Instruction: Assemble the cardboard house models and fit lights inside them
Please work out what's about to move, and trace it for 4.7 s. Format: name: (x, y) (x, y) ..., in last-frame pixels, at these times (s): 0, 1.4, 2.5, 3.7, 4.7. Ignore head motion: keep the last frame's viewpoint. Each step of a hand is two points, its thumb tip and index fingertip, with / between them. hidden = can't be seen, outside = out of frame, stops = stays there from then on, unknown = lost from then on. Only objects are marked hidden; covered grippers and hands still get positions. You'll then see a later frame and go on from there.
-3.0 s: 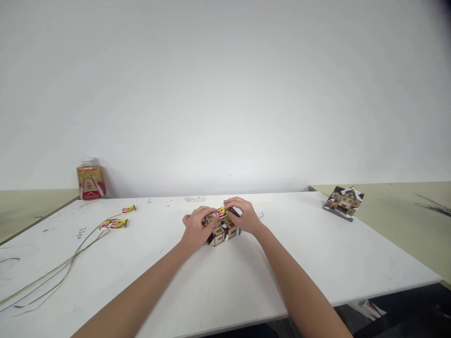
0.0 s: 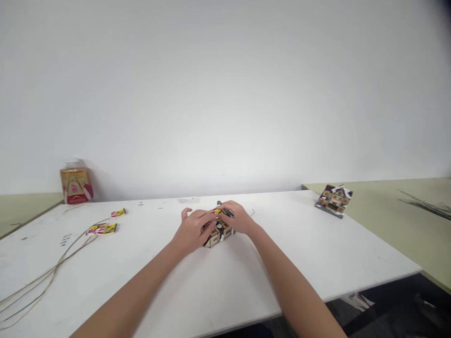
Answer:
right hand: (219, 214)/(216, 211) (215, 214)/(211, 214) (229, 204)/(222, 207) (228, 217)/(224, 220) (227, 216)/(221, 217)

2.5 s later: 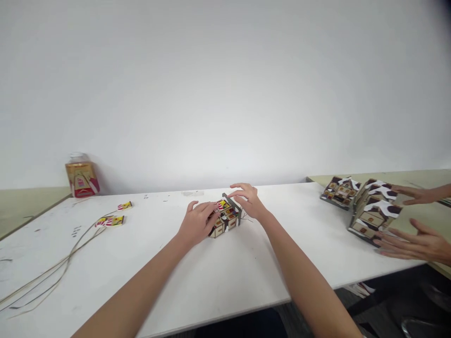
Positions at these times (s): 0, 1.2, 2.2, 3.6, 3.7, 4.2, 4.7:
right hand: (234, 197)/(227, 200) (233, 209)/(228, 212) (231, 209)/(225, 209) (228, 206)/(234, 206) (227, 207)/(232, 205) stops

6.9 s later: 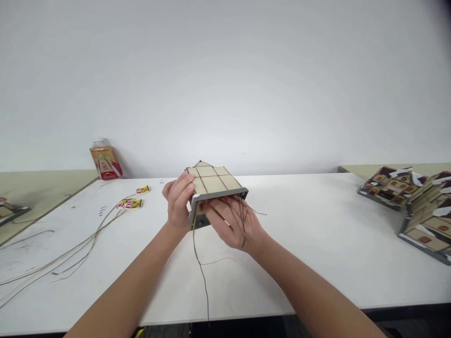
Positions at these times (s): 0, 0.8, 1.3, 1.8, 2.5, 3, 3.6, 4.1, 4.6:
cardboard house model: (214, 186) (220, 183) (211, 190) (216, 199) (218, 201) (221, 201) (221, 200) (220, 201) (199, 185)
yellow light piece with striped awning: hidden (233, 190) (225, 197) (222, 211) (222, 214) hidden hidden (223, 213) (207, 193)
left hand: (200, 199)/(196, 185) (222, 203)/(181, 172) (224, 206)/(192, 179) (219, 211)/(212, 186) (220, 217)/(215, 193) (224, 221)/(216, 191) (223, 218)/(216, 191) (222, 218)/(216, 190) (208, 195)/(191, 175)
right hand: (213, 216)/(202, 209) (226, 192)/(226, 180) (223, 193)/(215, 185) (224, 207)/(229, 189) (223, 215)/(224, 195) (220, 216)/(225, 194) (219, 215)/(224, 192) (225, 216)/(225, 195) (230, 203)/(237, 177)

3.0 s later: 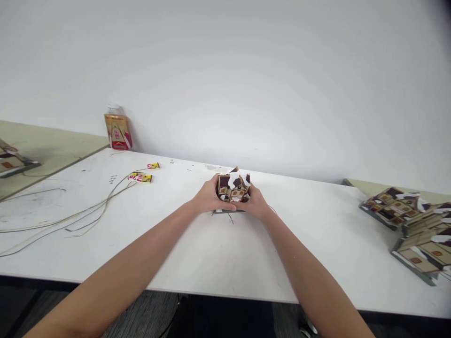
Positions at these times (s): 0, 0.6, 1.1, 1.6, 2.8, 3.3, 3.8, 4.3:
cardboard house model: (233, 191) (232, 189) (232, 190) (215, 171) hidden hidden hidden hidden
yellow light piece with striped awning: hidden hidden (233, 202) (221, 180) hidden hidden hidden hidden
cardboard house model: (424, 252) (424, 252) (424, 252) (424, 252) (424, 252) (424, 252) (424, 252) (397, 235)
left hand: (234, 209)/(229, 180) (233, 206)/(229, 179) (231, 206)/(229, 179) (223, 182)/(207, 160) unknown
right hand: (230, 204)/(236, 184) (229, 203)/(235, 182) (235, 205)/(236, 185) (242, 193)/(251, 170) (237, 198)/(249, 175) (240, 193)/(253, 170) (384, 190)/outside (433, 229)/(434, 222)

